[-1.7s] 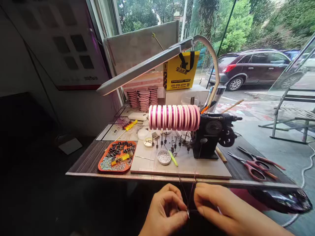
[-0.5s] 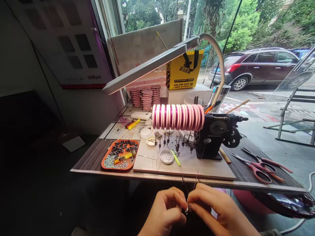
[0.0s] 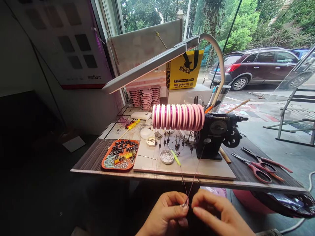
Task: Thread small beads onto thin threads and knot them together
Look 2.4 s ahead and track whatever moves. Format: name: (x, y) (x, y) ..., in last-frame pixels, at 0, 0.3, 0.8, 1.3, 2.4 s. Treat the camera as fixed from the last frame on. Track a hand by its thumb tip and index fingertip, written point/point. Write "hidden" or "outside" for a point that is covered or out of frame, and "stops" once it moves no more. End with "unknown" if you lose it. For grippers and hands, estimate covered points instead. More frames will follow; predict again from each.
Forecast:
thin thread with small beads: (187, 203) (187, 204) (188, 203) (188, 197) (151, 175)
left hand: (189, 211)/(185, 209) (188, 210)/(184, 208) (192, 212)/(184, 209) (193, 198)/(186, 206) (150, 171)/(150, 174)
right hand: (191, 208)/(192, 213) (188, 217)/(183, 220) (205, 186)/(197, 184) (204, 185)/(196, 182) (154, 196)/(152, 207)

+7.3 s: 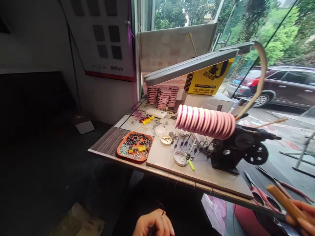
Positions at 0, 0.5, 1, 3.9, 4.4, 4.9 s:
pink-handled scissors: (256, 191) (256, 191) (256, 191) hidden hidden (188, 200)
wooden stick: (215, 180) (183, 182) (179, 180) (254, 183) stops
thin thread with small beads: hidden (167, 167) hidden (173, 208) stops
long metal needle: hidden hidden hidden (165, 207) (165, 214) (165, 207)

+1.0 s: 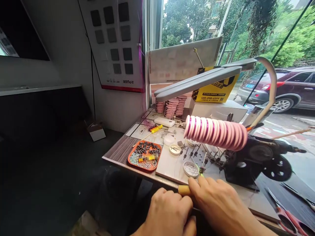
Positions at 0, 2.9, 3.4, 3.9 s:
pink-handled scissors: (282, 212) hidden hidden (201, 213)
wooden stick: (191, 191) (272, 199) stops
long metal needle: hidden (177, 218) (177, 224) (177, 217)
left hand: (194, 217)/(188, 222) (185, 215)/(183, 223) (183, 215)/(181, 226) (184, 217)/(181, 227)

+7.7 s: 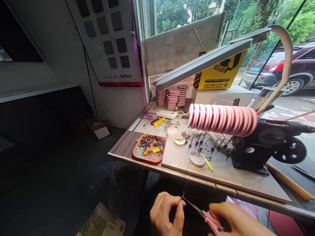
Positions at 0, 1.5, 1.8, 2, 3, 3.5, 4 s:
pink-handled scissors: (206, 216) (295, 180) (295, 180) (295, 180) hidden hidden hidden
long metal needle: hidden (180, 204) (186, 198) hidden hidden (178, 161) (178, 161)
left hand: (177, 201)/(182, 206) (181, 194)/(178, 194) (189, 202)/(184, 201) (175, 177)/(177, 177) (184, 139)/(184, 134) (182, 133)/(181, 131) (185, 157)/(182, 146)

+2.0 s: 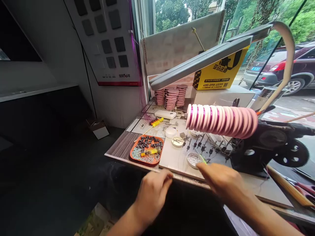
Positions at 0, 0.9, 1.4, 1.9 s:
left hand: (171, 181)/(174, 181) (183, 141)/(182, 136) (180, 134)/(179, 133) (182, 161)/(180, 149)
right hand: (206, 170)/(197, 170) (195, 210)/(184, 216) unknown

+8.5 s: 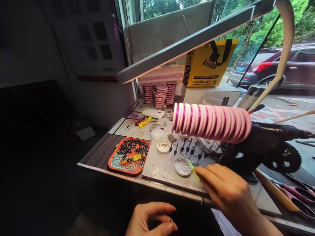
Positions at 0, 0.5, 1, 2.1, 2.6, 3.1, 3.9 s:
tiny brass pin: hidden (148, 221) (147, 229) outside (148, 233) outside outside
right hand: (205, 174)/(194, 172) (192, 201)/(187, 199) outside (195, 156)/(189, 157) (194, 161)/(190, 164) outside outside

